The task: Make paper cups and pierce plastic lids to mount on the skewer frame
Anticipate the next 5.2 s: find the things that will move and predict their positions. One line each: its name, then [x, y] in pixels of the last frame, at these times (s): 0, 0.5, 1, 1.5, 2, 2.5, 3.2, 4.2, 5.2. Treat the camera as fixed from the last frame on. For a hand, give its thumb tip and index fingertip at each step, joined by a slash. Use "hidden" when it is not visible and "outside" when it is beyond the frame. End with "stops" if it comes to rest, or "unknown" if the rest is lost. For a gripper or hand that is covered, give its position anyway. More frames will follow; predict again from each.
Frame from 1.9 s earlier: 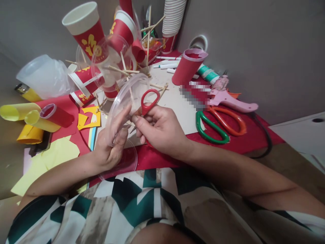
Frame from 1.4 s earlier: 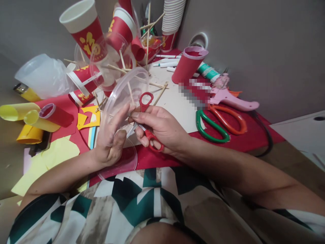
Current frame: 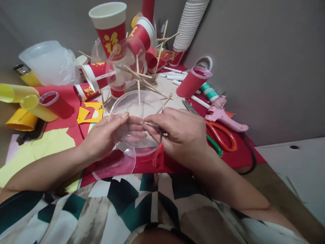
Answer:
clear round plastic lid: [137, 123] [135, 127] [134, 117] [142, 107] [139, 117] [140, 120] [142, 121] [129, 106] [144, 121]
small red-handled scissors: [160, 141] [158, 144] [173, 138] [195, 128] [191, 134] [191, 133] [191, 128] [170, 145] [154, 144]
left hand: [133, 112]/[143, 122] [132, 117]/[144, 129] [118, 104]/[137, 118] [124, 109]/[137, 106] [138, 129]/[123, 79] [136, 128]/[128, 85] [127, 110]/[125, 88] [127, 109]/[130, 105] [141, 131]/[143, 128]

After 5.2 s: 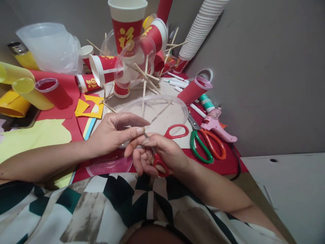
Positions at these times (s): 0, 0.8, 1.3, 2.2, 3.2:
clear round plastic lid: [151, 121] [144, 111] [142, 111] [152, 125] [137, 112]
small red-handled scissors: [158, 144] [151, 136] [157, 132] [154, 147] [173, 137]
left hand: [147, 130]/[148, 127] [138, 121]/[137, 117] [137, 114]/[138, 112] [135, 136]/[150, 132] [139, 115]/[137, 113]
right hand: [141, 142]/[128, 157] [135, 130]/[127, 150] [141, 125]/[134, 141] [141, 129]/[140, 156] [174, 138]/[170, 136]

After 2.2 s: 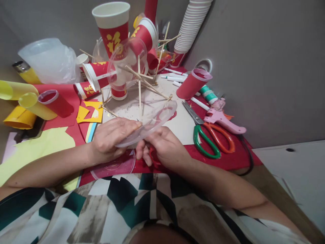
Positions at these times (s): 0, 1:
clear round plastic lid: [147, 125] [132, 114]
small red-handled scissors: [152, 148] [174, 135]
left hand: [132, 138]/[146, 133] [134, 117]/[133, 115]
right hand: [138, 131]/[138, 158] [174, 136]/[171, 134]

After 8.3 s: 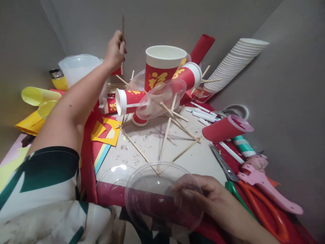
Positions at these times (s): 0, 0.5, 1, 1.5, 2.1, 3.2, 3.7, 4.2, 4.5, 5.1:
clear round plastic lid: [164, 200] [175, 191] [192, 240] [192, 240] [192, 240] [190, 220] [178, 215] [173, 214] stops
long wooden skewer: [123, 42] [145, 59] [260, 147] [314, 194] [294, 196] outside outside outside [297, 241] outside
right hand: [178, 189]/[173, 195] [182, 177]/[174, 172] [201, 182]/[194, 162] [211, 204]/[199, 206] [213, 202]/[197, 204] unknown

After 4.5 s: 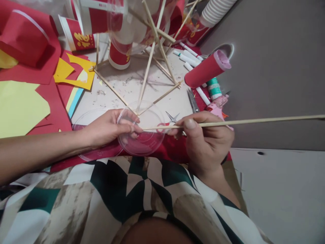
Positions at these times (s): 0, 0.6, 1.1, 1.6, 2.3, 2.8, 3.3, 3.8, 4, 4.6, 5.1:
clear round plastic lid: [141, 129] [141, 130] [139, 132] [139, 132] [138, 133] [136, 134] [136, 134] [135, 134] [135, 133] [137, 110] hidden
long wooden skewer: [229, 123] [222, 137] [219, 151] [220, 142] [213, 168] [213, 152] [213, 147] [212, 163] [213, 176] [216, 151] [175, 147]
left hand: [140, 130]/[138, 124] [140, 132]/[137, 126] [139, 134]/[137, 128] [139, 135]/[137, 127] [138, 134]/[136, 128] [139, 136]/[136, 129] [139, 135]/[136, 130] [138, 135]/[136, 129] [141, 135]/[137, 128] [134, 117]/[130, 106] [114, 94]/[110, 80]
right hand: [184, 120]/[178, 126] [175, 129]/[172, 134] [168, 142]/[166, 148] [172, 134]/[170, 138] [162, 149]/[159, 154] [167, 145]/[161, 146] [163, 137]/[160, 141] [164, 148]/[156, 151] [164, 154]/[155, 158] [209, 152]/[212, 139] [160, 135]/[139, 113]

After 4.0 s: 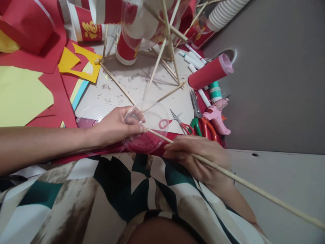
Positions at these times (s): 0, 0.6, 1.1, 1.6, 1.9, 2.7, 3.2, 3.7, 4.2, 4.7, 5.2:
clear round plastic lid: [146, 127] [152, 101] [148, 66] [149, 71] [157, 96] [149, 81] [151, 96] [147, 92] [159, 99] [154, 101] [156, 109]
long wooden skewer: [223, 171] [230, 147] [186, 142] [187, 150] [184, 159] [183, 162] [186, 165] [183, 163] [185, 157] [206, 133] [196, 133]
left hand: [147, 131]/[143, 124] [146, 110]/[142, 99] [138, 81]/[133, 66] [133, 92]/[150, 82] [134, 105]/[159, 99] [142, 98]/[142, 90] [133, 106]/[156, 99] [133, 105]/[155, 99] [141, 113]/[153, 111] [150, 105]/[142, 97] [156, 112]/[150, 104]
right hand: [171, 150]/[163, 153] [222, 147]/[228, 134] [173, 130]/[150, 107] [167, 129]/[146, 113] [160, 128]/[136, 117] [162, 127]/[142, 107] [163, 130]/[140, 111] [155, 130]/[140, 110] [165, 134]/[131, 116] [198, 111]/[192, 105] [183, 109]/[187, 105]

